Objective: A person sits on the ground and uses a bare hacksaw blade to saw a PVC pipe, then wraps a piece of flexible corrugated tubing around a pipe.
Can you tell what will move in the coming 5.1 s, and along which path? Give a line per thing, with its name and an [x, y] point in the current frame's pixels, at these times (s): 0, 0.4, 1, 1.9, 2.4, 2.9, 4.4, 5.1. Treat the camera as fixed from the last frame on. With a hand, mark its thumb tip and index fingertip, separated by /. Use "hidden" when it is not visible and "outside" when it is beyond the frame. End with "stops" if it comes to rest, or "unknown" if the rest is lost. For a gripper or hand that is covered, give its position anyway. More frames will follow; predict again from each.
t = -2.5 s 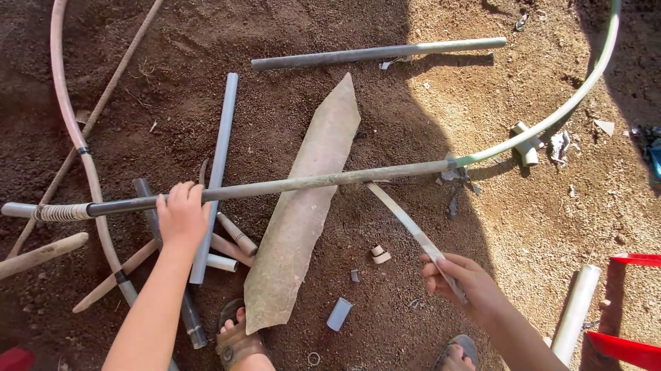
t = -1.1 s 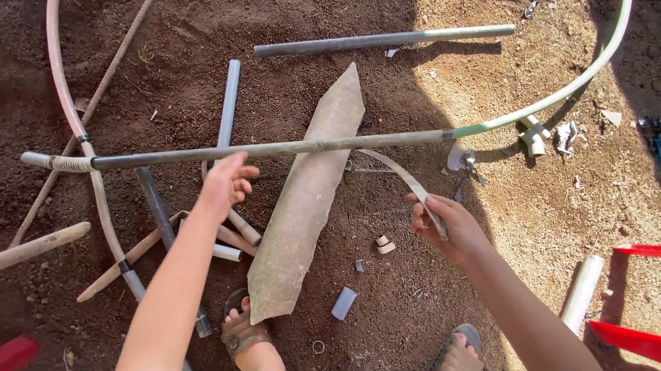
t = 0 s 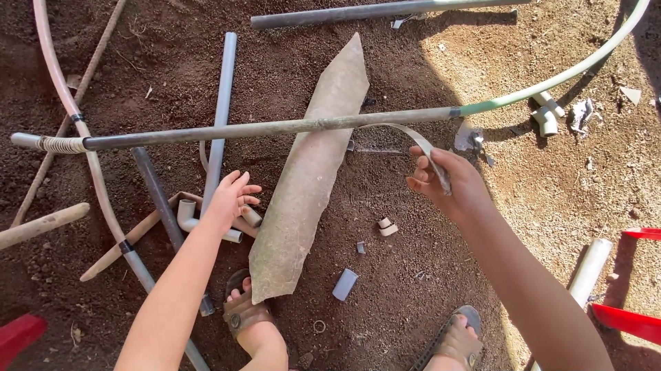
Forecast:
hacksaw blade: [415, 135] [410, 131] [401, 130] [388, 116] [396, 170] [389, 197] [456, 123] [459, 136]
left hand: [246, 172]/[236, 174] [245, 167]/[234, 170] [256, 159]/[244, 160] [253, 162]/[241, 164] [248, 178]/[246, 183] [207, 201]/[207, 201] [215, 183]/[213, 164] [247, 109]/[246, 91]
right hand: [434, 151]/[415, 147] [430, 147]/[412, 143] [425, 152]/[408, 146] [400, 130]/[385, 125] [412, 191]/[398, 193] [419, 249]/[415, 247] [465, 183]/[457, 184] [470, 195]/[464, 198]

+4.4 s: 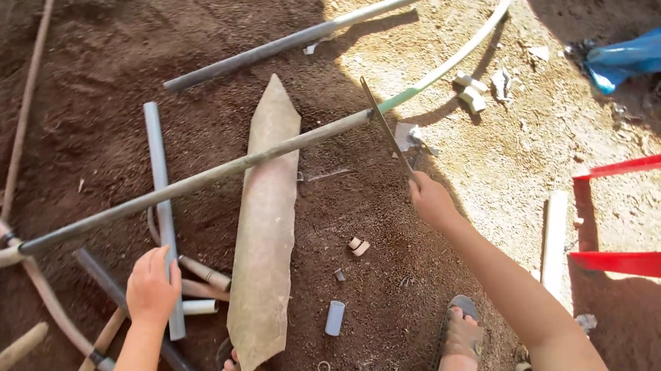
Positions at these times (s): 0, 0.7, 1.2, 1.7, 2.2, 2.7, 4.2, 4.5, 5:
hacksaw blade: [387, 131] [397, 140] [439, 195] [458, 195] [445, 193] [399, 183] [345, 218] [316, 188] [296, 200]
long dark gray PVC pipe: [294, 40] [294, 40] [294, 40] [298, 29] [290, 48] [268, 180] [271, 241] [270, 230] [281, 226]
left hand: [172, 265]/[164, 248] [182, 182]/[175, 166] [220, 93]/[195, 75] [219, 87]/[196, 86] [234, 111]/[212, 110] [205, 261]/[179, 272] [197, 334]/[168, 315] [202, 330]/[180, 320] [271, 255]/[253, 250]
right hand: [414, 184]/[408, 187] [424, 192]/[420, 197] [479, 244]/[472, 254] [492, 251]/[482, 255] [484, 244]/[473, 249] [453, 216]/[440, 228] [407, 255]/[404, 262] [370, 243]/[366, 232] [346, 241]/[341, 226]

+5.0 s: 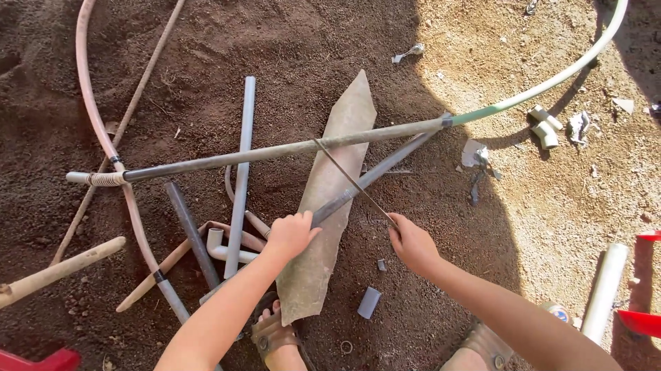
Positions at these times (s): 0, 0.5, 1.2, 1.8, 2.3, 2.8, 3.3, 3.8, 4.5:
hacksaw blade: [355, 183] [345, 211] [329, 205] [326, 209] [348, 229] [346, 230] [316, 203] [368, 248] [358, 239]
long dark gray PVC pipe: [333, 206] [325, 223] [328, 219] [326, 219] [325, 218] [326, 218] [326, 218] [327, 218] [330, 221]
left hand: [318, 229]/[303, 220] [311, 251]/[295, 239] [324, 234]/[328, 218] [323, 235]/[327, 220] [322, 234]/[325, 219] [323, 234]/[324, 217] [321, 235]/[324, 219] [318, 239]/[323, 220] [318, 242]/[324, 221]
right hand: [392, 231]/[389, 217] [386, 254]/[393, 264] [369, 254]/[371, 254] [371, 254]/[376, 254] [394, 274]/[396, 271] [386, 278]/[388, 278] [368, 245]/[364, 240] [413, 294]/[415, 292] [401, 284]/[403, 285]

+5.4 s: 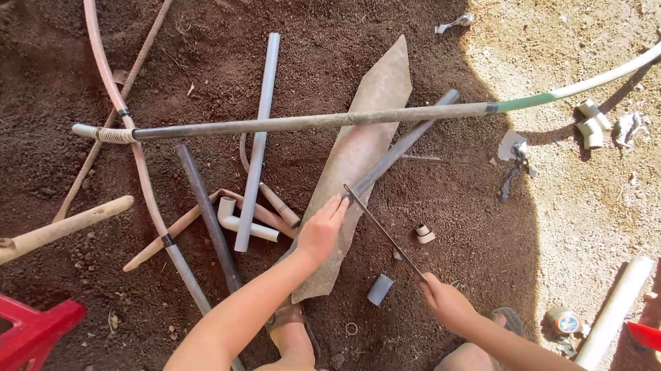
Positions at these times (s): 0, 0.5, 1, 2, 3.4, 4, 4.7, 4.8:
hacksaw blade: [384, 233] [358, 203] [417, 209] [348, 150] [346, 154] [373, 180] [372, 180] [353, 164]
long dark gray PVC pipe: [349, 199] [345, 198] [353, 203] [353, 176] stops
left hand: [343, 217]/[346, 197] [340, 217]/[344, 197] [341, 217]/[345, 199] [352, 190]/[341, 170] stops
right hand: [425, 285]/[420, 286] [398, 251]/[398, 253] [443, 276]/[435, 274] [391, 201]/[391, 203] [389, 200]/[392, 201] [417, 224]/[418, 221] [420, 225]/[417, 226] [402, 211]/[403, 212]

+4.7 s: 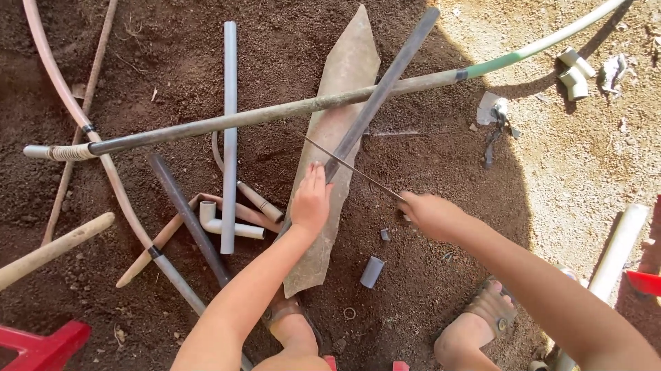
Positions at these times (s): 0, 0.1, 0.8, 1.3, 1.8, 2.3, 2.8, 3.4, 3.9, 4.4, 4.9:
hacksaw blade: [352, 168] [331, 153] [336, 156] [379, 188] [358, 175] [332, 153] [363, 175] [377, 186] [362, 175] [319, 146] [360, 173]
right hand: [406, 209]/[404, 210] [387, 196]/[389, 196] [392, 198]/[398, 201] [434, 235]/[436, 237] [410, 217]/[414, 225] [384, 193]/[394, 198] [413, 216]/[408, 216] [433, 235]/[430, 227] [411, 218]/[409, 215] [375, 184]/[375, 184] [406, 216]/[409, 220]

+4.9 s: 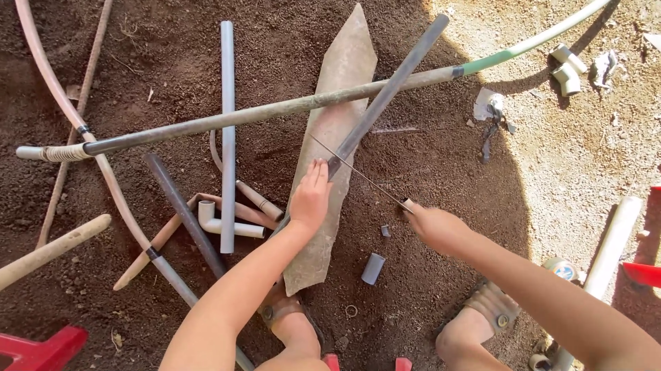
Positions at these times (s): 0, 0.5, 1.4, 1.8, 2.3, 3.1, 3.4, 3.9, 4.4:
hacksaw blade: [360, 173] [362, 179] [358, 179] [354, 174] [323, 143] [340, 162] [371, 189] [373, 193] [334, 152]
right hand: [407, 215]/[410, 219] [409, 227]/[411, 222] [400, 221]/[399, 217] [406, 228]/[402, 223] [369, 191]/[377, 197] [380, 206]/[387, 211] [408, 237]/[413, 241] [407, 238]/[413, 242] [377, 199]/[385, 205]

